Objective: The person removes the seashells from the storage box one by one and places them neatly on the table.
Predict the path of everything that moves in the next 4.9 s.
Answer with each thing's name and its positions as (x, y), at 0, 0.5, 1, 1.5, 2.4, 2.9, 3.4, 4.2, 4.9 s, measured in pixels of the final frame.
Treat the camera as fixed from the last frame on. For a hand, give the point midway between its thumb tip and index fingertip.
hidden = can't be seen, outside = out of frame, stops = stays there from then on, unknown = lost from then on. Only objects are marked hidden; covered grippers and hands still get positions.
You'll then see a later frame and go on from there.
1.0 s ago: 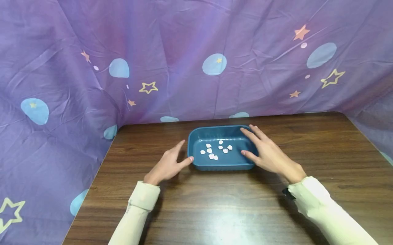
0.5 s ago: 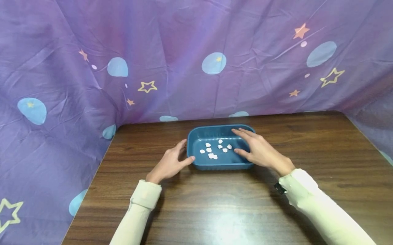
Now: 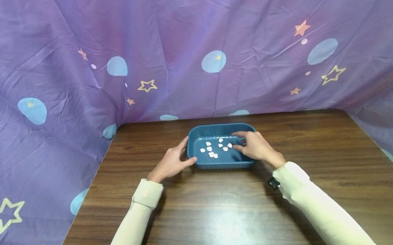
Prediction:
right hand: (237, 140) (235, 142) (233, 143) (233, 144) (233, 145) (235, 144) (234, 144) (232, 146) (231, 148)

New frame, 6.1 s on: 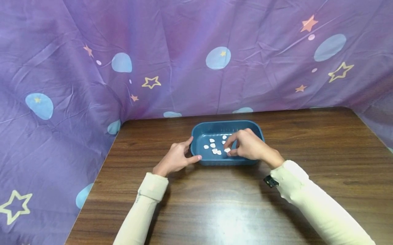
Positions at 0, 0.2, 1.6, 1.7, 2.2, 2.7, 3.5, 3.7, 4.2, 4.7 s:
small white seashell: (227, 150) (227, 151) (221, 163) (220, 163) (218, 168) (215, 172) (213, 178) (212, 181) (210, 182) (208, 181)
right hand: (230, 151) (230, 152) (225, 164) (224, 165) (222, 170) (219, 173) (218, 179) (217, 182) (215, 184) (215, 180)

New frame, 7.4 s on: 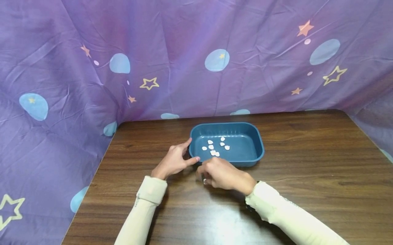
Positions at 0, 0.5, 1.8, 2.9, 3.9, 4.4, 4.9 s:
right hand: (208, 179) (206, 172) (227, 147) (232, 148) (232, 147) (231, 147) (229, 148)

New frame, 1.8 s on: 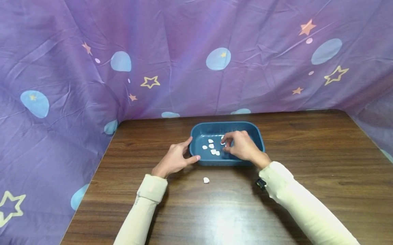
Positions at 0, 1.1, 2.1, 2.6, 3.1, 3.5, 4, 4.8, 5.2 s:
small white seashell: (228, 147) (228, 147) (227, 146) (226, 147) (225, 148) (224, 150) (225, 152) (223, 156) (221, 160)
right hand: (227, 146) (232, 147) (233, 146) (231, 146) (229, 147) (230, 149) (230, 151) (229, 156) (227, 159)

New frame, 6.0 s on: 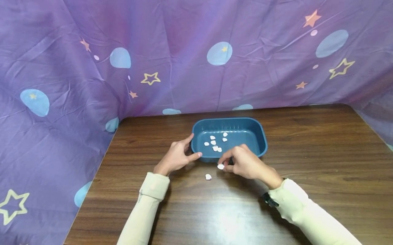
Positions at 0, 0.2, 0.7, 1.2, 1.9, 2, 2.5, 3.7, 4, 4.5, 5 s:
small white seashell: (220, 167) (220, 169) (219, 175) stops
right hand: (225, 166) (225, 168) (224, 175) (225, 178) (224, 175) (224, 175) (223, 175) (216, 154) (220, 147) (223, 147) (224, 149)

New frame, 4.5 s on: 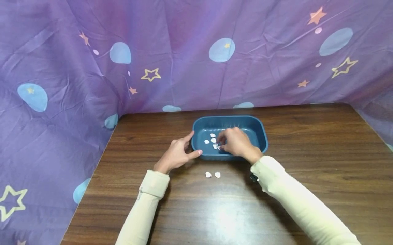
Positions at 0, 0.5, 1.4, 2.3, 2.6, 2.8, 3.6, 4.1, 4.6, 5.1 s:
small white seashell: (219, 148) (219, 148) (219, 148) (219, 148) (219, 149) (220, 149) (222, 149) (222, 148) (224, 149) (227, 149)
right hand: (224, 145) (224, 147) (224, 148) (225, 148) (224, 149) (225, 150) (228, 149) (229, 148) stops

